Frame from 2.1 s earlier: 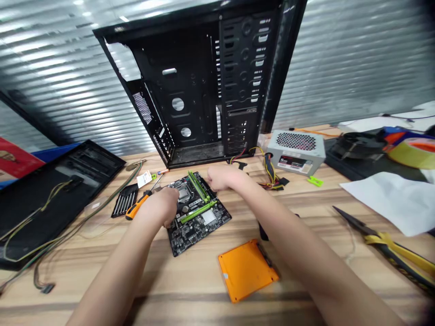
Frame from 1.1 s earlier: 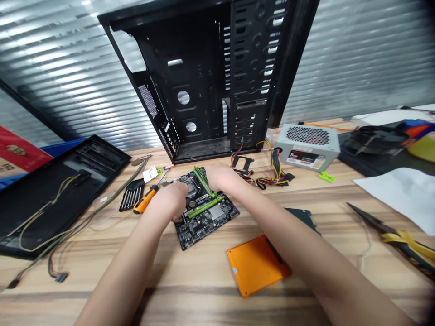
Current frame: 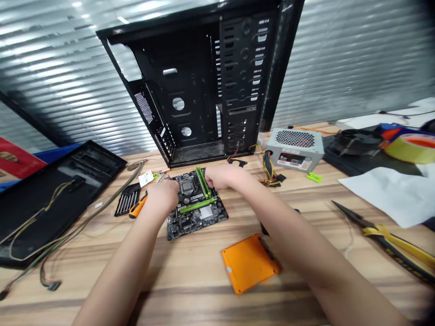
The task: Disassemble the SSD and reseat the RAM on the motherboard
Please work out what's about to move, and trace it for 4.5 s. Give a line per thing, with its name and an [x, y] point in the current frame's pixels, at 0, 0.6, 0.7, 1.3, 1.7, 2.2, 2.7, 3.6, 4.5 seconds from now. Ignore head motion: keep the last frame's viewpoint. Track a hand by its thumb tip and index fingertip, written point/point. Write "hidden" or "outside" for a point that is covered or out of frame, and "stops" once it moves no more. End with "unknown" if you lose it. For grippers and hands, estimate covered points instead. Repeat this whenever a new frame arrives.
power supply cable bundle with black connectors: [266, 182] [266, 182] [266, 182] [240, 179] [238, 181] [239, 179] [241, 179] [240, 186] [243, 187]
left hand: [170, 206]/[177, 196] [175, 198]/[178, 190] [185, 193]/[184, 188] [208, 187]/[207, 187] [210, 187]/[206, 191] [208, 191]/[208, 192] [208, 192]/[207, 191] [207, 197]/[209, 189] [209, 200]/[209, 192]
right hand: [219, 185]/[212, 189] [216, 178]/[210, 180] [222, 169]/[214, 171] [237, 164]/[235, 161] [220, 172]/[223, 174] [218, 171]/[212, 163] [229, 177]/[225, 167] [221, 180]/[214, 185] [218, 187]/[218, 191]

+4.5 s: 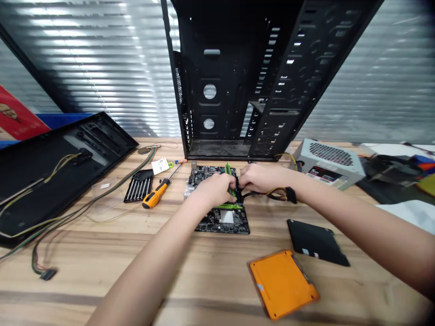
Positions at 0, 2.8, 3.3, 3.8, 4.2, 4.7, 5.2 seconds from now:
left hand: [234, 201]/[234, 192] [236, 200]/[235, 193] [238, 198]/[235, 194] [235, 198]/[237, 191] [199, 170]/[201, 154] [184, 180]/[193, 173] [185, 181]/[199, 179]
right hand: [245, 189]/[243, 193] [226, 186]/[228, 187] [250, 171]/[249, 171] [280, 184]/[268, 177] [319, 174]/[306, 170] [328, 180]/[307, 171] unknown

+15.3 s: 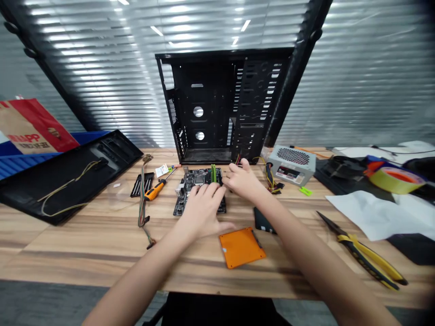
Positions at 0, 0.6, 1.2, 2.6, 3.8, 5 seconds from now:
power supply cable bundle with black connectors: [264, 186] [265, 179] [267, 181] [254, 174] [251, 172] [250, 175]
left hand: [236, 224]/[227, 191] [195, 193]/[204, 186] [194, 188]/[199, 188] [209, 206]/[221, 205] [214, 205]/[222, 203] [214, 208]/[222, 206]
right hand: [226, 180]/[227, 184] [228, 177]/[231, 179] [225, 180]/[226, 181] [224, 190]/[224, 191] [224, 193]/[224, 194] [225, 198]/[232, 200]

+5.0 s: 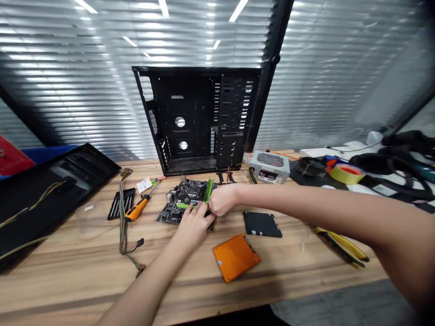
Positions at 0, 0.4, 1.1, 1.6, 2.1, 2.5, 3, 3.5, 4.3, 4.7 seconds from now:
power supply cable bundle with black connectors: [237, 182] [238, 179] [239, 196] [239, 188] [231, 200] [232, 192] stops
right hand: [215, 208]/[222, 209] [217, 203]/[218, 204] [222, 184]/[222, 186] [219, 203]/[210, 197] [216, 198]/[212, 198] [213, 198]/[214, 201] [211, 201]/[213, 202] stops

